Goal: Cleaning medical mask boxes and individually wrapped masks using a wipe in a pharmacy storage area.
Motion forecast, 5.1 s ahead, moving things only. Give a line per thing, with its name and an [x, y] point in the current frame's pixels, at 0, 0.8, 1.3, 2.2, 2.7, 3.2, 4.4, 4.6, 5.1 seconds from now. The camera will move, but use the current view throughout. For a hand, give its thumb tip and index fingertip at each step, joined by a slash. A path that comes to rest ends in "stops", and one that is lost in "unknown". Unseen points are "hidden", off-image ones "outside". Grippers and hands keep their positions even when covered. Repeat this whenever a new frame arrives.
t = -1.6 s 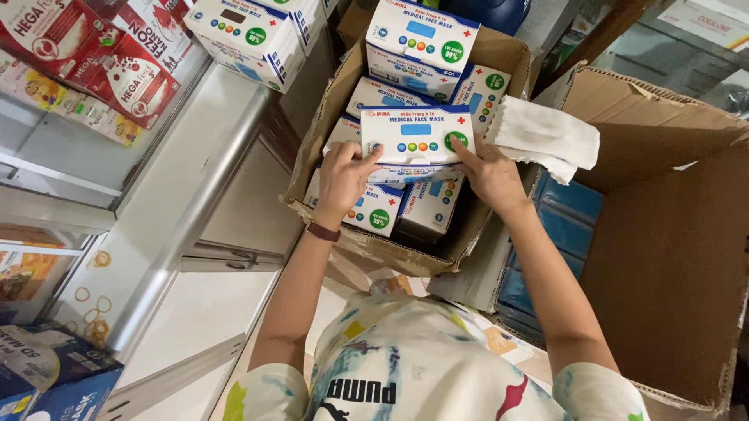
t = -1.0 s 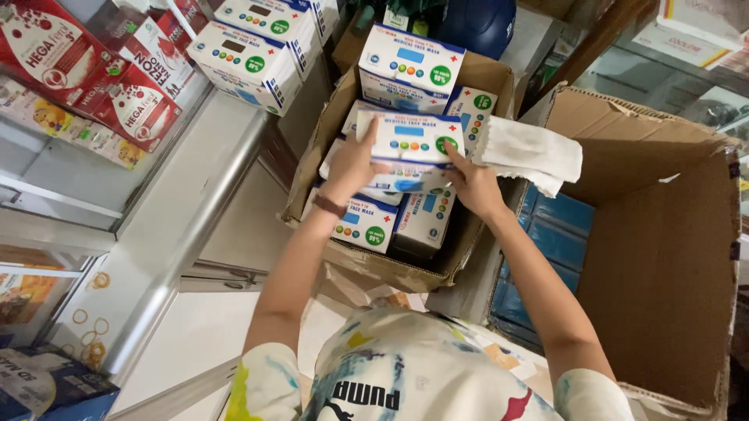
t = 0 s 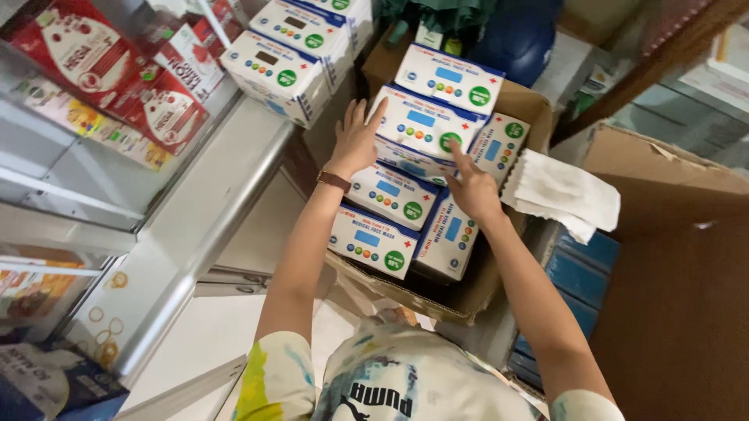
white face mask box with blue window: [424, 129] [399, 143] stops
white face mask box with flip lid: [275, 76] [256, 74] [242, 85] [415, 222] [425, 222] [439, 207] [407, 199] [402, 207] [395, 228]
white cloth wipe: [564, 195] [564, 195] [564, 195] [564, 195] [532, 183] [403, 213] [398, 242] [429, 272] [466, 208]
left hand: [365, 147]/[384, 103] [296, 100]/[272, 84] [255, 117]/[224, 103] [447, 264]/[453, 233] [390, 238]/[382, 176] [402, 249]/[372, 178] [351, 193]/[349, 171] [341, 202]/[346, 170] [325, 216]/[347, 176]
right hand: [448, 177]/[455, 139] [452, 176]/[467, 140] [462, 166]/[471, 136] [478, 184]/[459, 191] [536, 217]/[536, 170] [382, 242]/[376, 199] [398, 266]/[368, 254] [439, 302]/[408, 283] [467, 243]/[461, 209]

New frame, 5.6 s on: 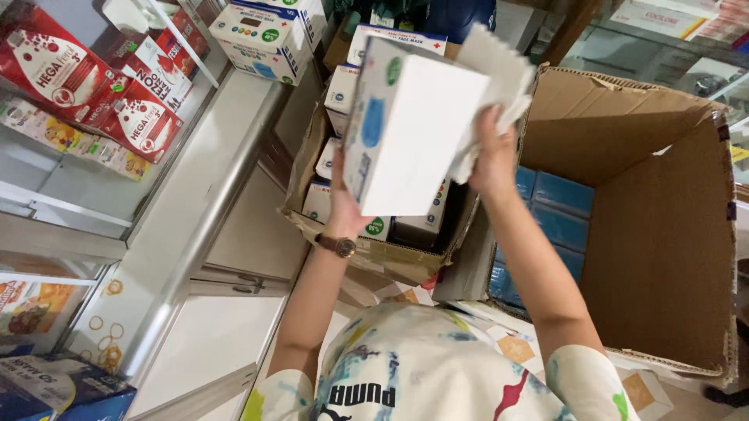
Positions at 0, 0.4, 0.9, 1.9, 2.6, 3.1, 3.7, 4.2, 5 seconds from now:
white face mask box with flip lid: [410, 126] [409, 123] [403, 105] [408, 177] [411, 195] [401, 167] [403, 171] stops
white cloth wipe: [494, 88] [466, 151] [428, 164] [527, 164] [527, 164] [527, 164] [545, 165] [546, 171] [556, 171]
left hand: [338, 154]/[376, 138] [340, 149]/[382, 131] [337, 147]/[376, 136] [379, 198]/[354, 163] [380, 240]/[364, 168] [379, 200]/[353, 149] [340, 186]/[323, 162] [349, 181]/[347, 151] [371, 169]/[363, 133]
right hand: [491, 111]/[475, 105] [450, 165]/[447, 148] [412, 191]/[409, 169] [454, 207]/[441, 160] [439, 124]/[451, 111] [428, 160]/[448, 98] [476, 145]/[477, 135] [481, 181]/[489, 138] [559, 173]/[550, 164]

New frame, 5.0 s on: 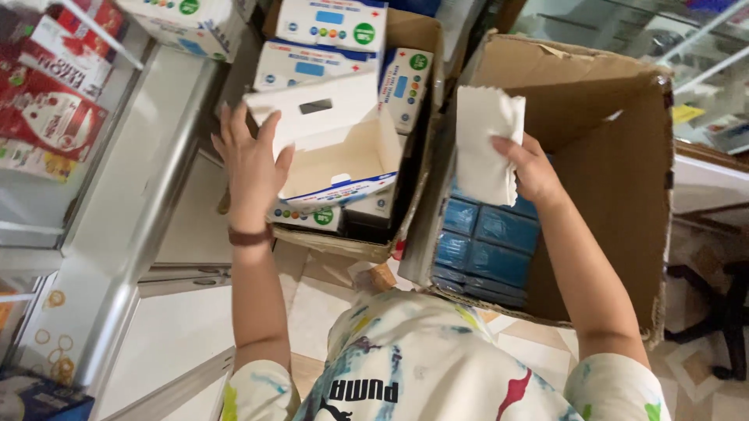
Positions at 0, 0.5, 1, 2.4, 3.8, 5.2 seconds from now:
white face mask box with flip lid: [337, 158] [359, 130] [343, 151] [326, 166] stops
white cloth wipe: [488, 144] [514, 192] [452, 225] [646, 262] [614, 260] [535, 170]
blue wrapped mask pack: hidden hidden hidden [455, 172] [439, 183] [518, 153]
left hand: [297, 154]/[281, 115] [366, 131]/[360, 77] [311, 70]/[317, 65] [505, 177]/[502, 172] [439, 181]/[442, 170] [491, 144]/[518, 147]
right hand: [493, 145]/[486, 135] [530, 189]/[515, 181] [461, 220]/[448, 199] [665, 255]/[656, 233] [641, 247]/[608, 234] [498, 208]/[533, 163]

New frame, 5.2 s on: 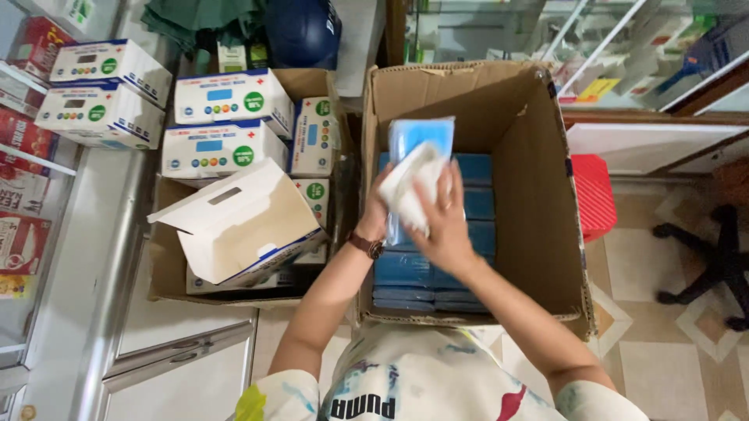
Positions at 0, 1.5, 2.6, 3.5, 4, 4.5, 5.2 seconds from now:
white cloth wipe: [412, 187] [486, 193] [377, 202] [425, 237] [426, 238] [422, 239] [451, 227]
blue wrapped mask pack: [421, 164] [407, 172] [369, 179] [246, 218] [270, 224] [288, 220] [285, 222]
left hand: [388, 164]/[421, 158] [386, 171]/[393, 144] [374, 167]/[407, 151] [235, 216]/[221, 191] [275, 206]/[272, 192] [285, 208]/[286, 204] [274, 219]/[277, 215]
right hand: [406, 224]/[415, 179] [500, 188]/[487, 171] [369, 241]/[376, 193] [420, 244]/[419, 211] [421, 246]/[420, 213] [418, 248]/[416, 213] [443, 234]/[447, 213]

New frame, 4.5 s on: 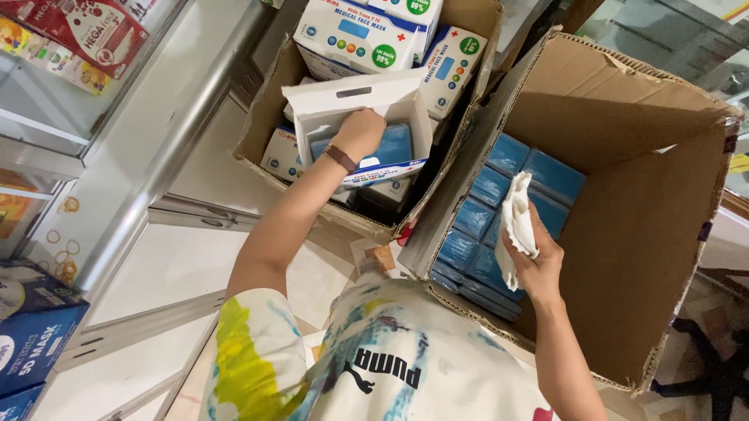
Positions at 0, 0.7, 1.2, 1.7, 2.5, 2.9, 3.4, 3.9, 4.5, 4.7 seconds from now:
white cloth wipe: [515, 229] [547, 232] [599, 280] [586, 301] [585, 302] [599, 287] [700, 186] [522, 202] [564, 226] [581, 241]
blue wrapped mask pack: [507, 154] [507, 154] [507, 154] [507, 154] [504, 137] [575, 151] [650, 190] [547, 180] [590, 189] [576, 181]
left hand: [375, 134]/[376, 131] [365, 139]/[368, 137] [559, 180]/[556, 167] [489, 172]/[489, 170] [480, 142]/[477, 148] [553, 147]/[545, 152] [594, 174]/[623, 161] [502, 150]/[538, 150] [543, 174]/[557, 163] [536, 161]/[541, 155]
right hand: [505, 235]/[525, 201] [536, 235]/[550, 216] [602, 278]/[615, 269] [593, 305]/[591, 298] [592, 301]/[584, 297] [604, 288]/[595, 282] [663, 201]/[739, 172] [497, 226]/[508, 190] [527, 238]/[570, 210] [584, 246]/[595, 237]

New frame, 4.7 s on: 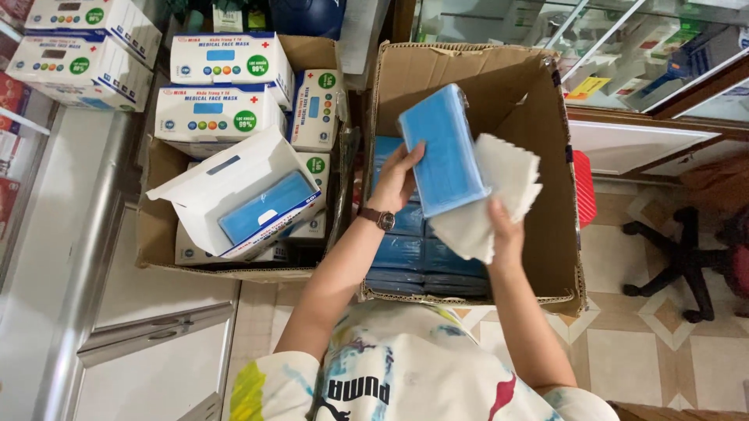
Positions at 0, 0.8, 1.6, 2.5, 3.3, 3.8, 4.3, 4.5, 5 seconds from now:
white cloth wipe: [491, 196] [434, 178] [432, 203] [464, 203] [465, 213] [462, 211] [464, 208] [483, 203] [536, 244]
blue wrapped mask pack: [444, 152] [438, 149] [425, 142] [262, 194] [288, 191] [283, 193] [282, 190] [245, 211] [245, 211]
left hand: [418, 146]/[426, 138] [412, 156]/[431, 144] [412, 148]/[430, 136] [252, 206]/[244, 180] [286, 186]/[284, 176] [305, 196]/[301, 177] [297, 183]/[290, 174] [318, 174]/[307, 165] [470, 183]/[467, 187]
right hand: [493, 201]/[503, 189] [441, 201]/[417, 163] [444, 230]/[407, 201] [465, 210]/[466, 193] [467, 216]/[468, 197] [463, 213]/[463, 196] [466, 209]/[468, 191] [485, 207]/[489, 191] [543, 245]/[547, 235]

